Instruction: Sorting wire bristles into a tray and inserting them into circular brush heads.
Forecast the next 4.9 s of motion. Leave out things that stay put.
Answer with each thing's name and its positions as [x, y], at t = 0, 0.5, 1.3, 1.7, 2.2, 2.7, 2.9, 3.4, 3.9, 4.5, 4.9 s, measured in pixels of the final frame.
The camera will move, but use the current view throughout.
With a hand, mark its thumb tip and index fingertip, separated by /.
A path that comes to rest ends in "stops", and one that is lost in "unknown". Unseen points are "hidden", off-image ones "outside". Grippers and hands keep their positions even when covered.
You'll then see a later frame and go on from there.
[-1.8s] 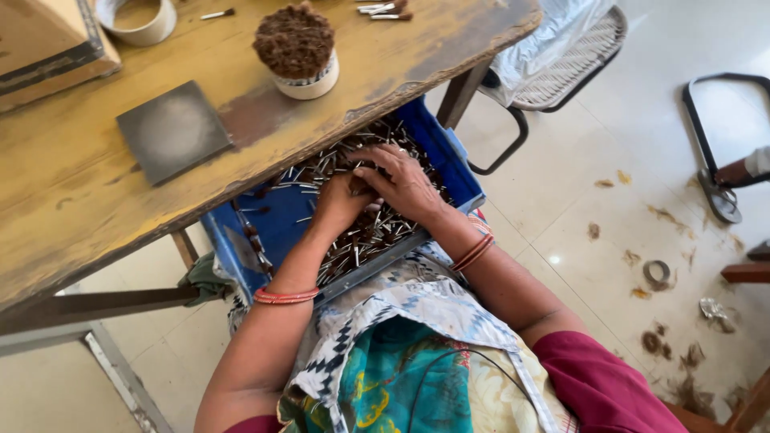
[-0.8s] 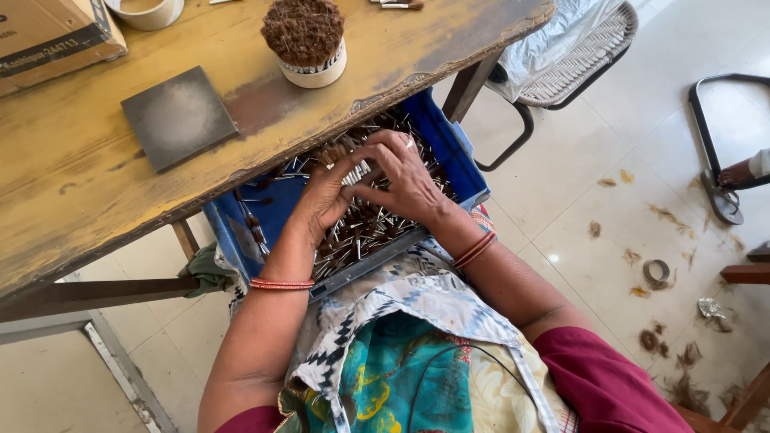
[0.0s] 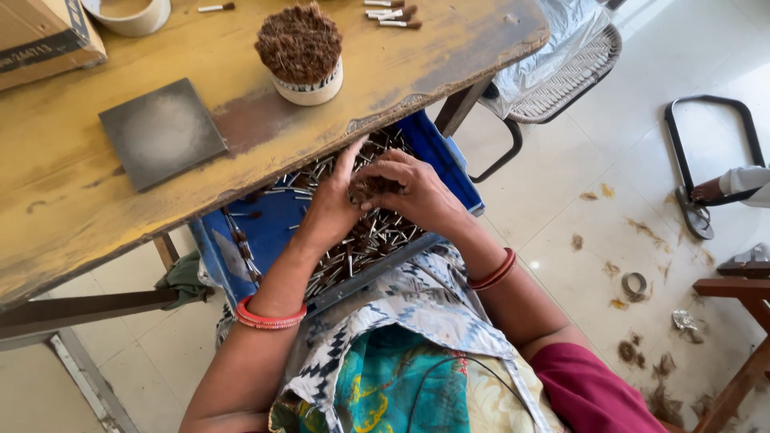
cardboard ring packed with brown bristles: [302, 57] [302, 57] [302, 57] [286, 34] outside outside outside outside [258, 2] [264, 5] [252, 5]
handful of metal-tipped bristle tufts: [365, 189] [237, 79] [234, 11] [243, 17] outside [265, 23] [345, 33] [301, 41] [306, 48] [308, 51] hidden
second handful of metal-tipped bristle tufts: [385, 186] [356, 93] [294, 39] [287, 61] hidden hidden hidden hidden hidden hidden hidden
left hand: [373, 198]/[365, 134] [265, 68]/[260, 59] [252, 15]/[254, 22] [260, 20]/[260, 29] outside [290, 36]/outside [318, 84]/outside [320, 92]/outside [320, 97]/outside [328, 93]/outside [320, 69]/outside
right hand: [367, 204]/[359, 174] [347, 90]/[338, 79] [300, 52]/[291, 42] [294, 53]/[285, 52] [258, 55]/outside [270, 24]/[254, 8] [335, 38]/[334, 33] [318, 68]/[294, 49] [332, 82]/[302, 69] [317, 59]/[308, 57] [300, 109]/outside

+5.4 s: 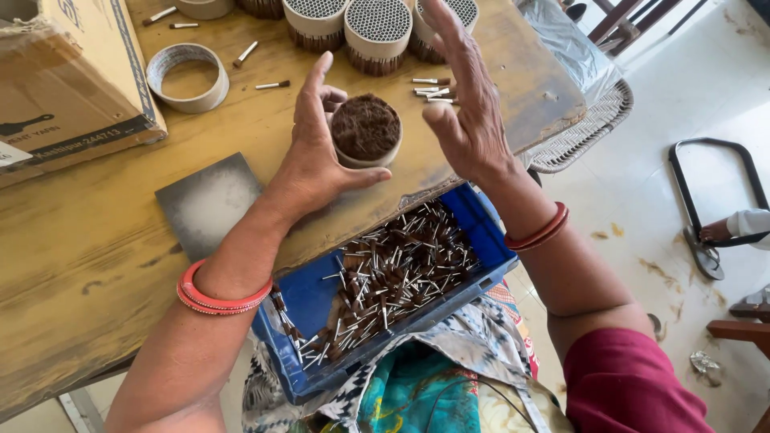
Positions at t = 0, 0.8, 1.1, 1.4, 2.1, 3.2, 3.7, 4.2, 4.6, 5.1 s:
cardboard ring packed with brown bristles: [366, 132] [350, 134] [348, 136] [359, 128] [358, 117] [368, 134] [367, 135] [379, 144] [373, 148] [350, 130]
left hand: [389, 168]/[315, 48] [385, 169]/[308, 55] [391, 168]/[319, 53] [390, 174]/[320, 54] [353, 166]/[333, 87] [382, 183]/[351, 80] [377, 180]/[374, 99] [398, 194]/[346, 64] [402, 193]/[344, 71] [353, 127]/[294, 65]
right hand: [416, 130]/[424, 11] [352, 199]/[360, 66] [342, 211]/[336, 96] [358, 195]/[355, 79] [370, 166]/[363, 69] [404, 164]/[399, 103] [392, 178]/[364, 138] [396, 186]/[404, 81] [372, 180]/[362, 95] [436, 98]/[435, 98]

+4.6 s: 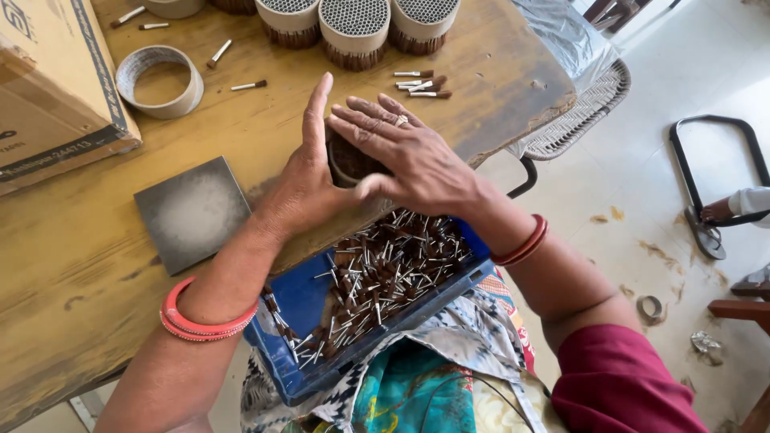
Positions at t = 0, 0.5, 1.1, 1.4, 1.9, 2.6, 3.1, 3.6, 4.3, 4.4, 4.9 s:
cardboard ring packed with brown bristles: [356, 154] [332, 137] [345, 147] [355, 151] [349, 146] [348, 148] [347, 144] [350, 147] [365, 159] [362, 154] [361, 142]
small cluster of metal-tipped bristle tufts: [426, 90] [419, 102] [416, 122] [384, 157] [368, 159] hidden hidden hidden hidden hidden hidden
left hand: [387, 197]/[321, 78] [333, 133]/[273, 73] [371, 190]/[336, 94] [374, 196]/[358, 101] [380, 194]/[344, 86] [380, 185]/[304, 72] [349, 186]/[317, 93] [357, 190]/[319, 108] [366, 203]/[341, 118] [362, 201]/[340, 115] [378, 188]/[377, 108]
right hand: [355, 187]/[340, 102] [420, 99]/[419, 99] [407, 130]/[408, 121] [398, 159]/[384, 150] [387, 154]/[370, 153] [362, 198]/[351, 91] [363, 177]/[348, 67] [369, 186]/[342, 89] [395, 189]/[374, 116] [395, 187]/[376, 115] [390, 184]/[359, 147]

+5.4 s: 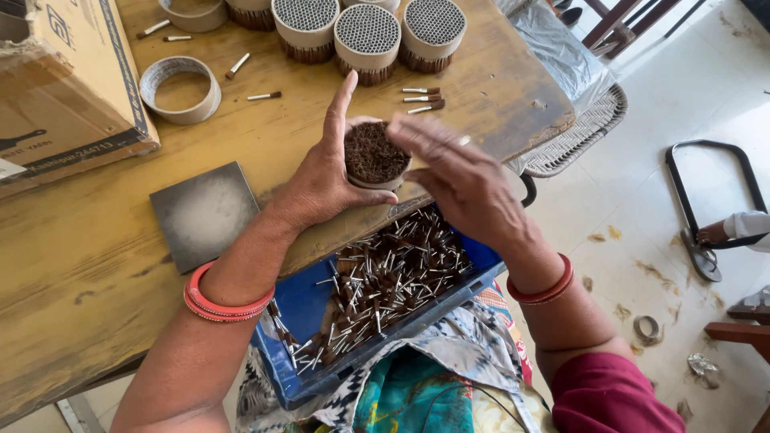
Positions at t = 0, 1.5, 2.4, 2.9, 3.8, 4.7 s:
left hand: [396, 203]/[349, 78] [391, 184]/[309, 69] [378, 197]/[351, 119] [361, 183]/[358, 117] [352, 187]/[352, 119] [350, 191]/[346, 122]
right hand: [409, 180]/[400, 134] [383, 178]/[399, 59] [394, 202]/[371, 117] [394, 191]/[370, 116] [390, 189]/[366, 113] [378, 191]/[355, 111]

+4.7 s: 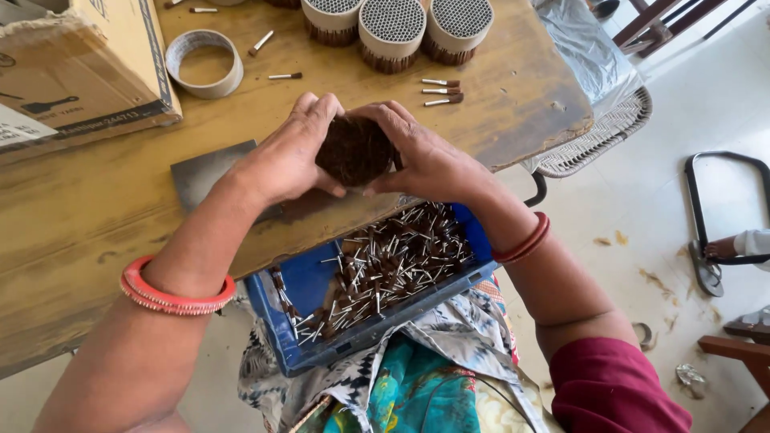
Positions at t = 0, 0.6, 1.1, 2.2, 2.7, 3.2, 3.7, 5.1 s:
cardboard ring packed with brown bristles: [355, 150] [359, 145] [363, 152] [263, 217] [247, 232] [279, 216] [286, 223] [297, 228]
left hand: [343, 187]/[343, 120] [338, 188]/[322, 134] [348, 191]/[344, 116] [299, 243]/[247, 189] [288, 255]/[211, 203] [308, 242]/[223, 178] [325, 247]/[268, 187] [331, 239]/[267, 189]
right hand: [369, 192]/[350, 112] [384, 181]/[373, 111] [372, 193]/[356, 113] [351, 210]/[347, 179] [389, 208]/[389, 188] [398, 189]/[396, 178] [399, 187]/[396, 177] [401, 178]/[397, 168]

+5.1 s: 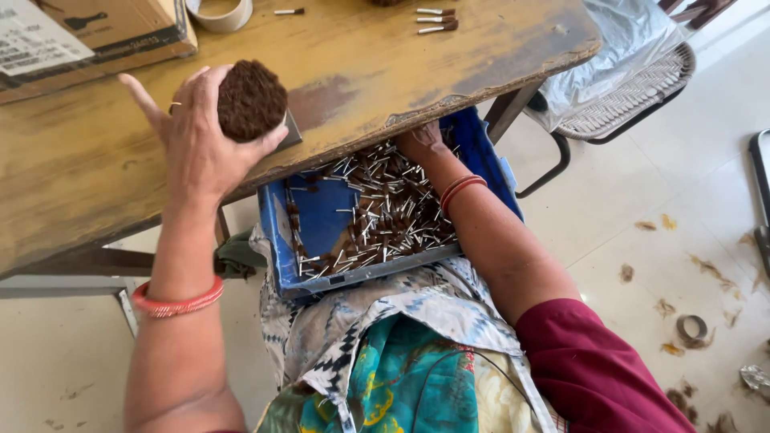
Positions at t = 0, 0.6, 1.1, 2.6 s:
cardboard ring packed with brown bristles: [251, 102] [246, 93] [222, 70] [227, 93]
left hand: [287, 121]/[218, 55] [282, 120]/[212, 60] [260, 106]/[179, 27] [264, 112]/[181, 55]

